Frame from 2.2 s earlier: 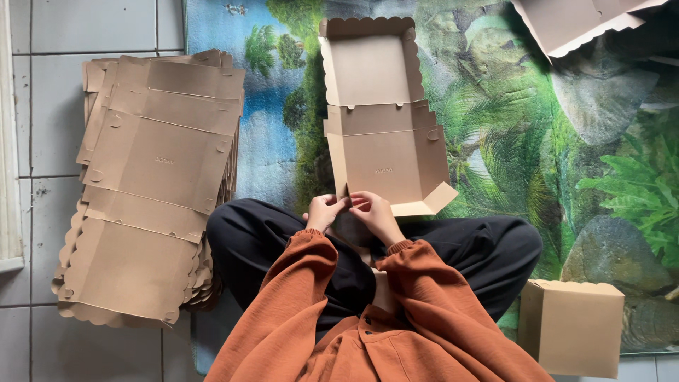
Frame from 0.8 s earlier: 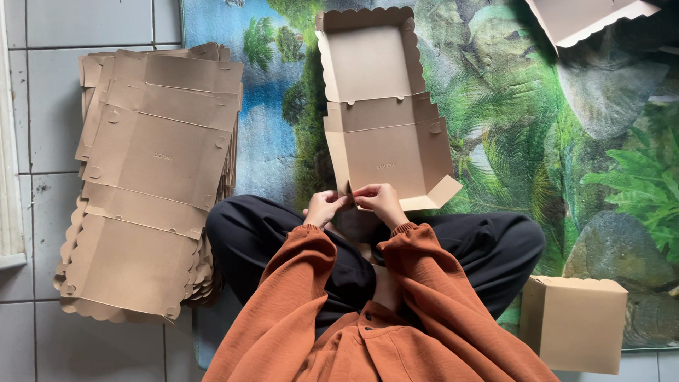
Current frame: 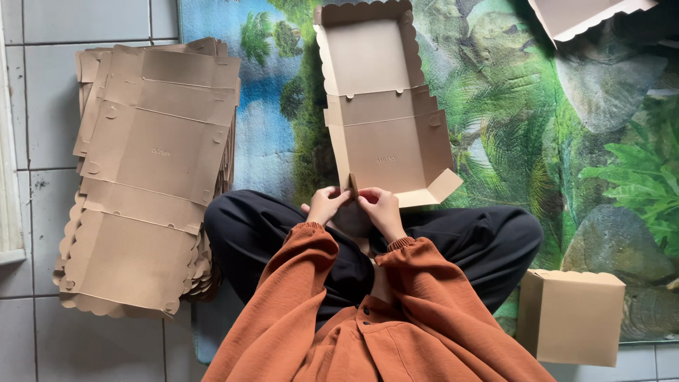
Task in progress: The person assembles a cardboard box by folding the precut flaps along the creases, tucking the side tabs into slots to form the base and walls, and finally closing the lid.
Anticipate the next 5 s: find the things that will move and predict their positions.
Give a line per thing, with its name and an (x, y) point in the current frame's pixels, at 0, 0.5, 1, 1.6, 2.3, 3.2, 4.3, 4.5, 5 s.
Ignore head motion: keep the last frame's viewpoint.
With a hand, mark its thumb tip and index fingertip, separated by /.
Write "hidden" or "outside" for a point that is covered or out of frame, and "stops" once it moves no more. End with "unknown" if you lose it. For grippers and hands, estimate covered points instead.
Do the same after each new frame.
left hand: (353, 193)/(347, 191) (350, 194)/(345, 193) (347, 190)/(340, 192) (346, 186)/(344, 191) (335, 189)/(336, 196) (329, 185)/(315, 175) (349, 188)/(347, 183) stops
right hand: (357, 198)/(357, 191) (360, 199)/(357, 191) (349, 205)/(346, 198) (345, 194)/(344, 190) (343, 192)/(344, 192) (352, 192)/(350, 187) (360, 185)/(361, 180) stops

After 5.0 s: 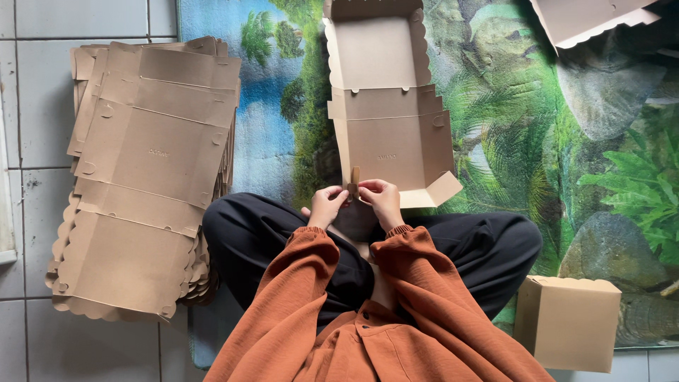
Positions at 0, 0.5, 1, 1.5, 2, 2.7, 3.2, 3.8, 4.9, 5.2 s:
left hand: (351, 195)/(347, 191) (352, 191)/(348, 190) (351, 191)/(346, 191) (352, 191)/(348, 190) (355, 193)/(349, 192) (351, 190)/(346, 190) (354, 198)/(339, 195) (350, 196)/(343, 196) (344, 194)/(341, 194) (358, 196)/(335, 199)
right hand: (358, 190)/(359, 184) (356, 188)/(354, 183) (356, 197)/(357, 185) (356, 197)/(356, 186) (354, 191)/(355, 185) (352, 194)/(363, 189) (359, 192)/(371, 187) (358, 190)/(367, 187) (444, 183)/(452, 180) (436, 187)/(438, 185)

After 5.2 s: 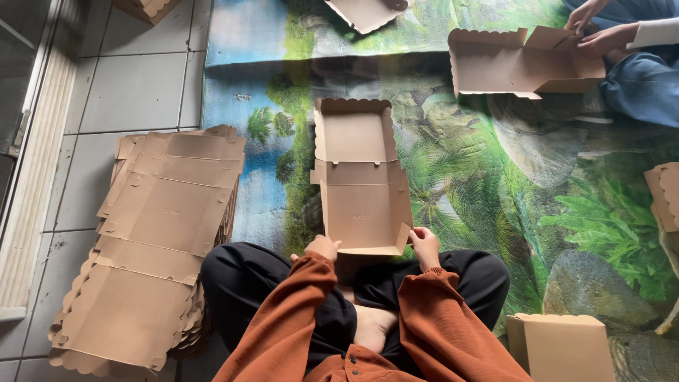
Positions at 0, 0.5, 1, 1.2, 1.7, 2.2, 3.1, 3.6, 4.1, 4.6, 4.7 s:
left hand: (339, 241)/(320, 246) (404, 263)/(392, 253) (393, 246)/(385, 245) (393, 250)/(387, 247) (391, 253)/(383, 250) (391, 257)/(384, 251) (391, 254)/(387, 243) stops
right hand: (408, 231)/(410, 229) (404, 233)/(408, 231) (397, 240)/(406, 235) (396, 242)/(406, 237) (389, 250)/(399, 240) (387, 251)/(397, 241) (388, 250)/(398, 242) (387, 251)/(398, 242) (390, 247)/(398, 242) stops

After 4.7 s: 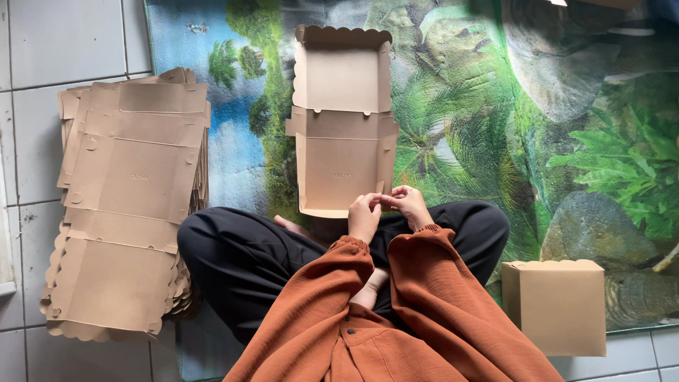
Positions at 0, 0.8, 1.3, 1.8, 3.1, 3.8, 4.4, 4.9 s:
left hand: (379, 206)/(381, 198) (377, 199)/(377, 194) (376, 199)/(370, 195) (379, 198)/(370, 196) (385, 193)/(379, 189) stops
right hand: (378, 198)/(388, 194) (384, 189)/(394, 186) (382, 201)/(389, 202) (387, 199)/(395, 203) (388, 200)/(397, 205) (392, 198)/(400, 203) (390, 191)/(398, 195) (390, 189)/(399, 195)

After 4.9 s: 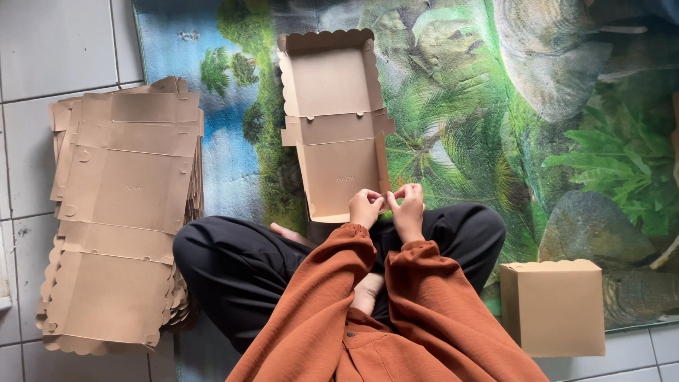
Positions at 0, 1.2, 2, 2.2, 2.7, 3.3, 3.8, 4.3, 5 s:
left hand: (383, 200)/(381, 198) (310, 210)/(307, 196) (311, 209)/(308, 195) (312, 210)/(308, 195) (313, 208)/(312, 209) (311, 209)/(310, 204) (311, 210)/(310, 205) (311, 205)/(296, 193) (305, 207)/(296, 186)
right hand: (388, 194)/(398, 199) (387, 202)/(391, 201) (390, 201)/(393, 203) (385, 201)/(392, 203) (388, 195)/(388, 203) (387, 200)/(387, 207) (385, 202)/(386, 204) (389, 196)/(375, 185) (297, 173)/(284, 175)

